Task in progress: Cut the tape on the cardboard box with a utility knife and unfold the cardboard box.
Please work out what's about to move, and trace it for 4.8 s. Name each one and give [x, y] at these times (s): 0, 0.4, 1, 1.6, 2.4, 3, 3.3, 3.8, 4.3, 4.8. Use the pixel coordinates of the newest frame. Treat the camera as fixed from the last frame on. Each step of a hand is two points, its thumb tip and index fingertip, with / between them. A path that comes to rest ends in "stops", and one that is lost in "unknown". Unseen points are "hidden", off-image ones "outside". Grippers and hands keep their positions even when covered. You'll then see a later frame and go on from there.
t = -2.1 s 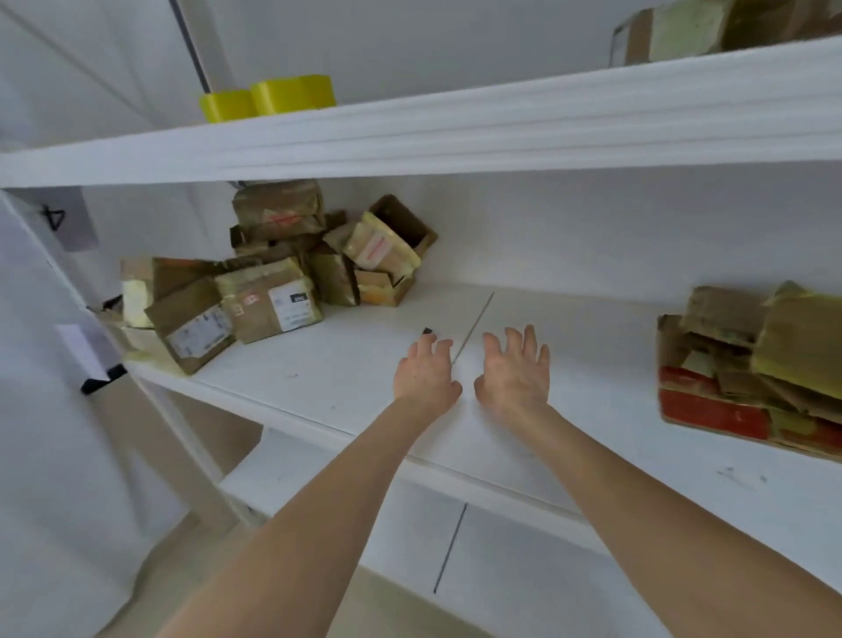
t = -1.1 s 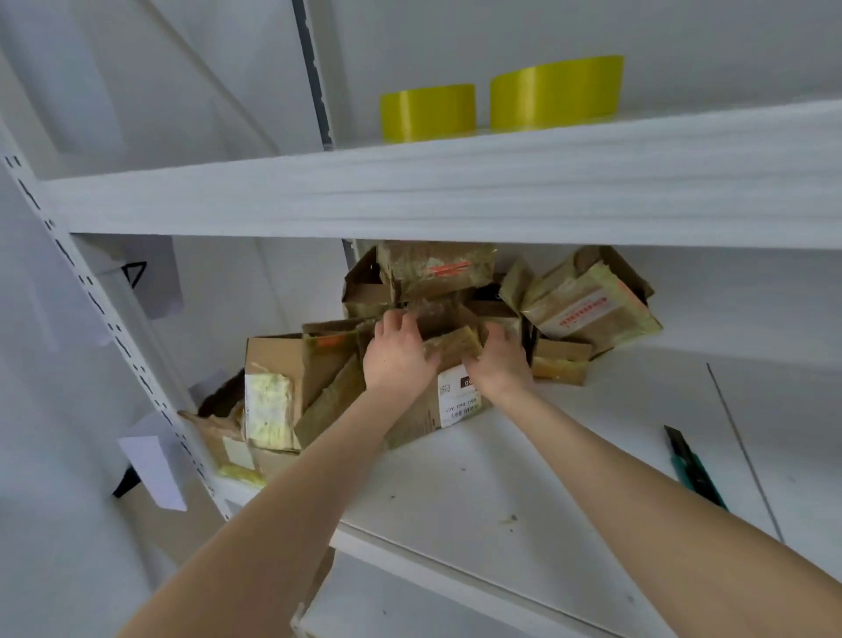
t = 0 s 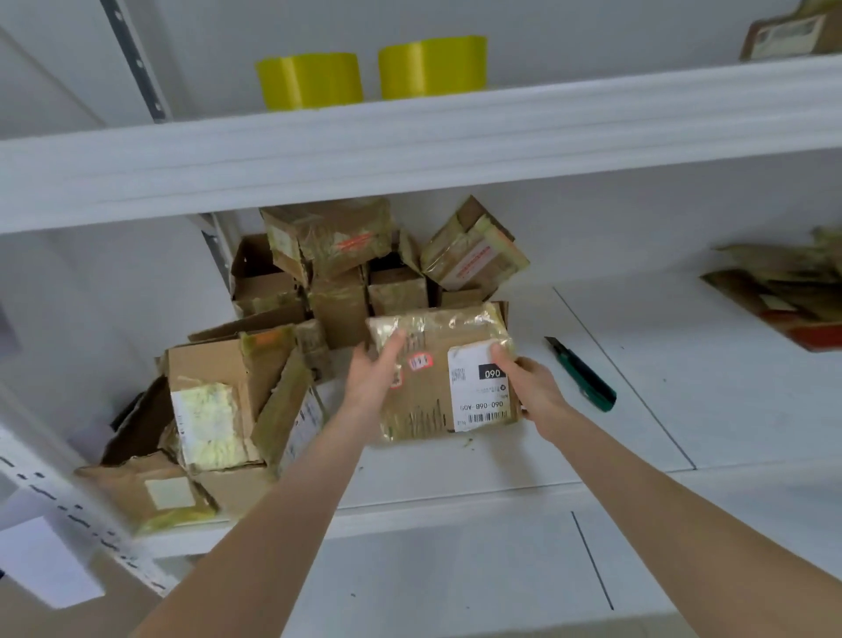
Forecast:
taped HYNA cardboard box with white label: [443, 372] [452, 372] [458, 370] [448, 372] [432, 357] stops
green and black utility knife: [581, 374] [581, 374] [579, 367] [541, 359] [506, 339] [514, 336] [532, 352] [543, 379] [533, 380] [533, 404]
left hand: [404, 327]/[367, 340] [423, 372]/[377, 332] [443, 387]/[431, 342] [416, 389]/[400, 376] [410, 365]/[367, 308] [432, 385]/[409, 301] [458, 392]/[434, 305] [455, 399]/[436, 311] [455, 397]/[438, 311] [446, 395]/[438, 309]
right hand: [493, 345]/[492, 364] [516, 353]/[511, 352] [552, 377]/[557, 358] [540, 385]/[538, 380] [510, 350]/[506, 342] [517, 348]/[511, 342] [538, 360]/[531, 357] [551, 393]/[548, 371] [547, 383]/[533, 346] [550, 411]/[541, 374]

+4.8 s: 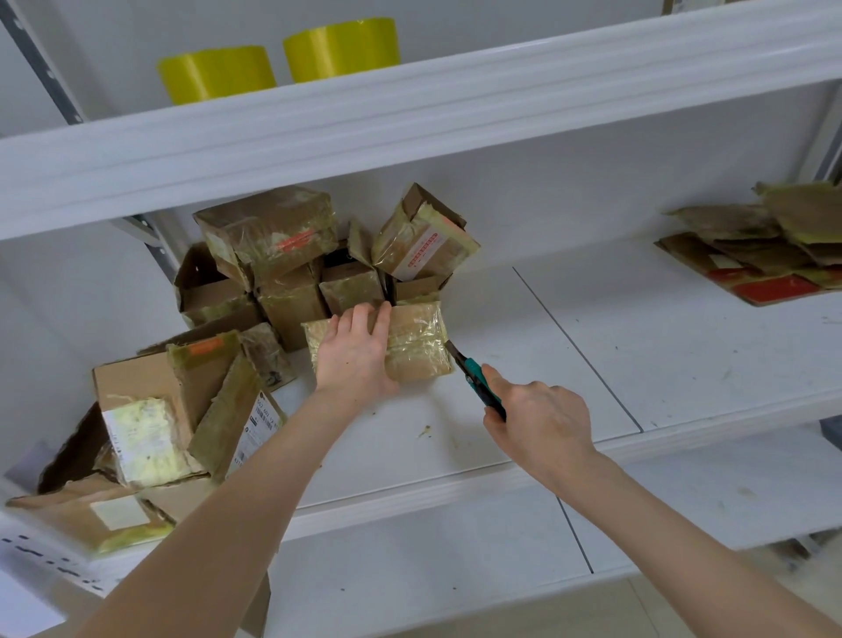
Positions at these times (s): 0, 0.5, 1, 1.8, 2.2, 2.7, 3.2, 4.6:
taped HYNA cardboard box with white label: [383, 345] [399, 323] [411, 334] [427, 352] [428, 353] [423, 352] [398, 341] [381, 343]
green and black utility knife: [482, 385] [478, 343] [448, 285] [479, 354] [477, 358] [503, 424] [483, 348] [497, 360]
left hand: [397, 386]/[381, 301] [442, 350]/[371, 277] [391, 289]/[370, 256] [420, 304]/[405, 273] [421, 306]/[406, 279] [404, 303]/[384, 284] [371, 295]/[338, 289] [424, 381]/[388, 299]
right hand: [489, 392]/[481, 356] [470, 337]/[461, 346] [439, 284]/[439, 287] [474, 347]/[457, 304] [469, 349]/[458, 321] [486, 411]/[464, 366] [476, 348]/[478, 350] [491, 352]/[476, 327]

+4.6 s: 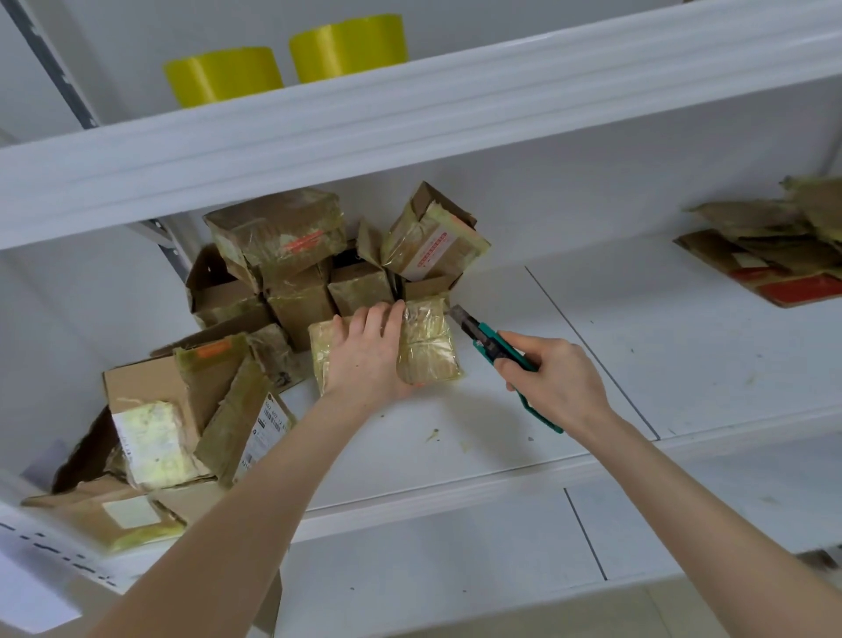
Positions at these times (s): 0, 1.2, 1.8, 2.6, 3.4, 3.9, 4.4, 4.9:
taped HYNA cardboard box with white label: [388, 346] [394, 339] [421, 344] [427, 336] [408, 351] [444, 330] [447, 324] [431, 383]
green and black utility knife: [507, 364] [509, 370] [533, 357] stops
left hand: [432, 385]/[395, 300] [444, 346]/[377, 280] [421, 325]/[392, 305] [400, 322]/[372, 282] [383, 286]/[376, 302] [432, 309]/[414, 334] [391, 304]/[381, 331] [399, 323]/[398, 317]
right hand: [500, 357]/[485, 330] [503, 355]/[514, 339] [476, 322]/[487, 346] [440, 335]/[450, 349] [442, 340]/[451, 355] [449, 317]/[489, 325] [493, 328]/[532, 304] [485, 317]/[474, 315]

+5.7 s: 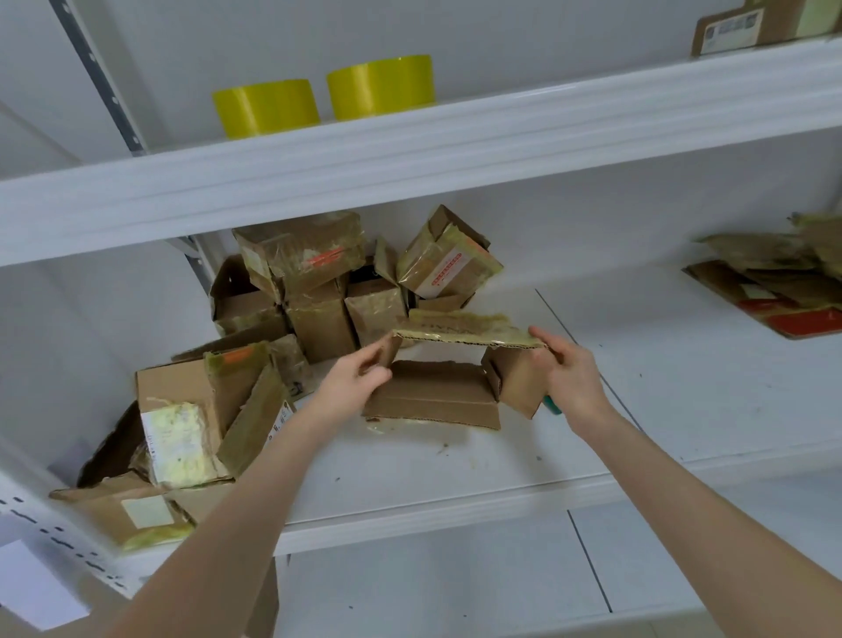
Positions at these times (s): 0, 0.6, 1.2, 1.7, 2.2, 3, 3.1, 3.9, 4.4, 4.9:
taped HYNA cardboard box with white label: [454, 372] [439, 384] [440, 418] [450, 431] [450, 438] [446, 428] [446, 429] [456, 430] [578, 357] [741, 309]
left hand: [387, 368]/[384, 339] [378, 340]/[384, 361] [381, 429]/[369, 426] [439, 403]/[429, 377] [439, 404]/[429, 377] [436, 429]/[420, 398] [435, 427]/[419, 397] [410, 417]/[378, 399] [549, 333]/[509, 315] [746, 318]/[717, 309]
right hand: [538, 349]/[531, 328] [459, 380]/[475, 375] [446, 435]/[457, 386] [450, 436]/[455, 404] [450, 398]/[456, 371] [449, 420]/[455, 389] [452, 425]/[456, 394] [495, 430]/[532, 386] [701, 350]/[714, 327] outside

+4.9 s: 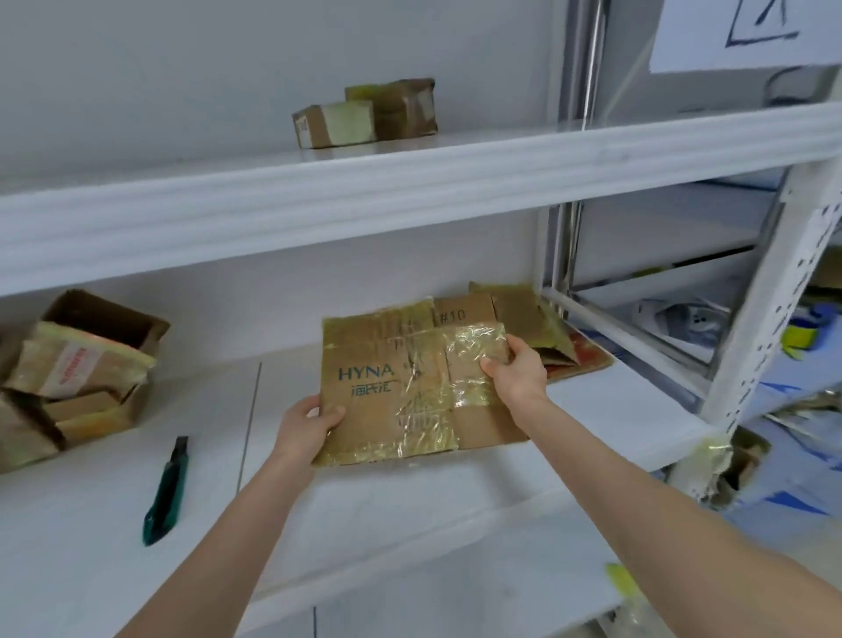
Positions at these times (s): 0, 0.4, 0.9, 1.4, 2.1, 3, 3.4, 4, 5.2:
taped HYNA cardboard box with white label: [418, 379] [495, 315] [513, 317] outside stops
taped cardboard box with red-printed tape: [87, 349] [87, 349] [87, 349] [87, 349] [87, 349] [79, 371] [56, 376] [57, 482] outside
left hand: [342, 411]/[332, 399] [440, 356]/[425, 349] [439, 391]/[418, 358] [387, 424]/[359, 381] [9, 574]/outside outside/[6, 387] outside outside outside
right hand: [481, 356]/[502, 334] [475, 376]/[478, 329] [476, 376]/[478, 338] [410, 407]/[403, 367] [69, 532]/[81, 471] [66, 345]/[42, 360] outside [18, 484]/[47, 457] outside

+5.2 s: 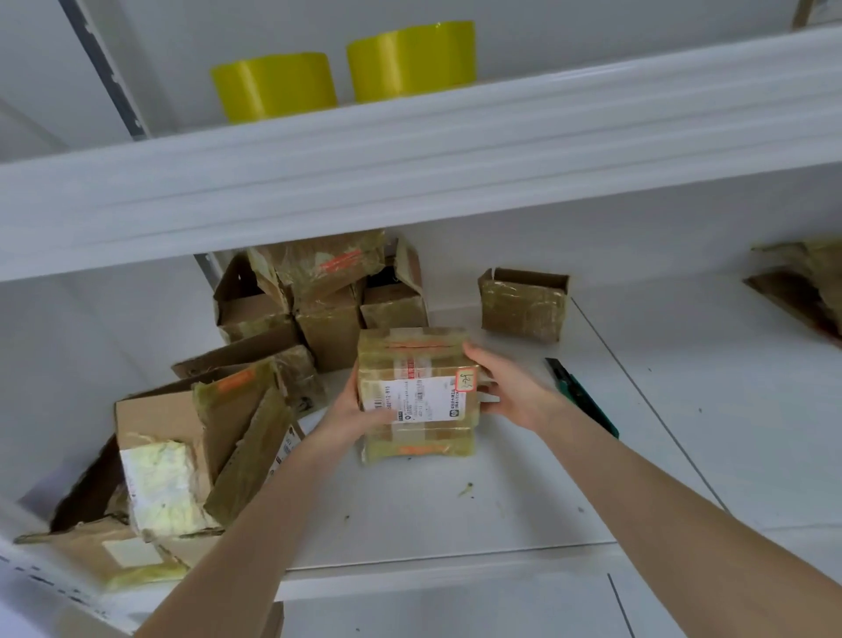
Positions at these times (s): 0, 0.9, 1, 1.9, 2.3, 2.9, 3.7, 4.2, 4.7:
green and black utility knife: [581, 397] [577, 394] [572, 395] [532, 440] [530, 437] [536, 466] [476, 349] [507, 374] [496, 385]
taped cardboard box with red-printed tape: [417, 392] [431, 400] [429, 392] [433, 407] [433, 407] [434, 407] [440, 380] [447, 385] [445, 388]
left hand: [405, 421]/[387, 368] [440, 400]/[435, 324] [439, 392]/[434, 318] [437, 424]/[438, 344] [441, 428]/[441, 348] [442, 428]/[443, 349] [424, 341]/[386, 309] [443, 352]/[417, 324] [440, 358]/[424, 326]
right hand: [458, 346]/[449, 356] [576, 407]/[579, 395] [579, 402]/[577, 391] [521, 422]/[523, 388] [518, 420]/[514, 380] [520, 443]/[509, 402] [471, 338]/[468, 341] [498, 359]/[505, 353] [486, 381]/[482, 342]

